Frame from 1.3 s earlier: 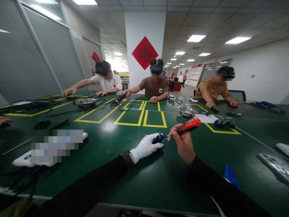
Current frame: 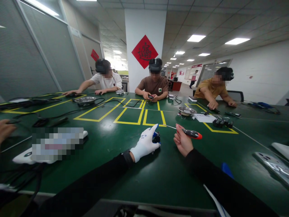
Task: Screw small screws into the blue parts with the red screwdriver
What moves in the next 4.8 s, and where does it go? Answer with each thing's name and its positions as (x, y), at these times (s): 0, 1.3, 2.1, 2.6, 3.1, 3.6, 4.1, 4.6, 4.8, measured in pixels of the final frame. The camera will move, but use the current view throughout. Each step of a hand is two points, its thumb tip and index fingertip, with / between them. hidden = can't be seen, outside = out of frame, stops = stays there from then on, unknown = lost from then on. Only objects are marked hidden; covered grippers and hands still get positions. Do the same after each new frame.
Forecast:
red and black screwdriver: (187, 132) (168, 120) (169, 125) (173, 134) (172, 129) (168, 127) (170, 120) (167, 143) (171, 144)
left hand: (160, 144)/(157, 124) (147, 131)/(143, 123) (146, 130)/(145, 125) (147, 132)/(146, 126) (144, 126)/(147, 126) (148, 127)/(149, 131) (143, 123)/(144, 127) (140, 121)/(143, 122) (141, 121)/(144, 121)
right hand: (178, 126)/(177, 125) (168, 129)/(166, 128) (168, 130)/(166, 129) (168, 130)/(166, 130) (173, 128)/(170, 128) (174, 127)/(171, 128) (168, 125)/(168, 120) (174, 143)/(166, 140) (176, 138)/(169, 133)

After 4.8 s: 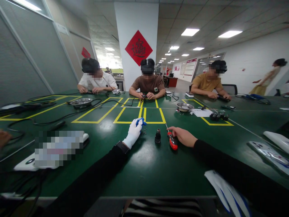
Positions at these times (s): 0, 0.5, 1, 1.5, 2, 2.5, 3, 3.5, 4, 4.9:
left hand: (141, 119)/(143, 119) (140, 118)/(143, 118) (156, 131)/(156, 138) (159, 136)/(158, 142) (160, 135)/(159, 138) (159, 134)/(157, 140) (163, 139)/(159, 125) (160, 141)/(161, 126) stops
right hand: (176, 134)/(169, 129) (177, 128)/(174, 128) (161, 139)/(158, 138) (162, 141)/(160, 139) (162, 140)/(159, 138) (160, 140)/(159, 139) (164, 135)/(164, 135) (161, 137)/(161, 138) (161, 138)/(161, 139) (172, 136)/(164, 139)

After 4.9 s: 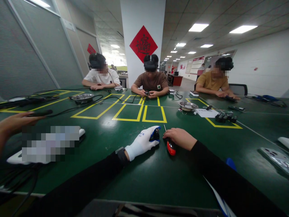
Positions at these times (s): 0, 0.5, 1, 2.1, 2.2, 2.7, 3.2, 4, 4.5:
red and black screwdriver: (169, 145) (181, 122) (181, 129) (180, 128) (180, 124) (186, 123) (181, 119) (184, 119) (184, 120)
left hand: (158, 141)/(160, 127) (160, 141)/(158, 129) (158, 143)/(159, 131) (159, 140)/(158, 137) stops
right hand: (172, 137)/(164, 140) (172, 129)/(171, 128) (172, 132)/(171, 130) (168, 133)/(168, 129) (168, 130)/(169, 124) (169, 127)/(174, 127) (170, 128)/(169, 122) (174, 124)/(177, 120) (173, 127)/(176, 118)

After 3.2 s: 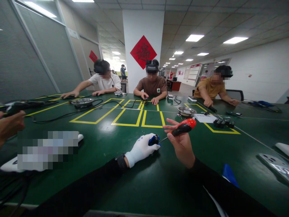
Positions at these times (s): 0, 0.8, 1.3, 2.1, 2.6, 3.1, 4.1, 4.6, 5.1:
right hand: (169, 134)/(169, 128) (173, 130)/(176, 125) (173, 133)/(176, 124) (170, 132)/(175, 128) (173, 131)/(176, 126) (174, 131)/(174, 123) (170, 133)/(172, 130) (172, 133)/(173, 130) (174, 132)/(173, 126)

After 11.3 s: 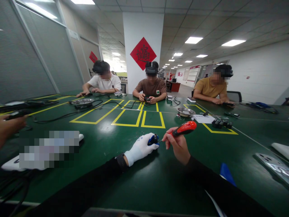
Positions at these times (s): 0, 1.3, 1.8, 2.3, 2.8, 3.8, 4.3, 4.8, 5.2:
red and black screwdriver: (181, 131) (181, 133) (182, 133) (182, 132) (182, 133) (182, 132) (182, 132) (177, 126) (176, 128)

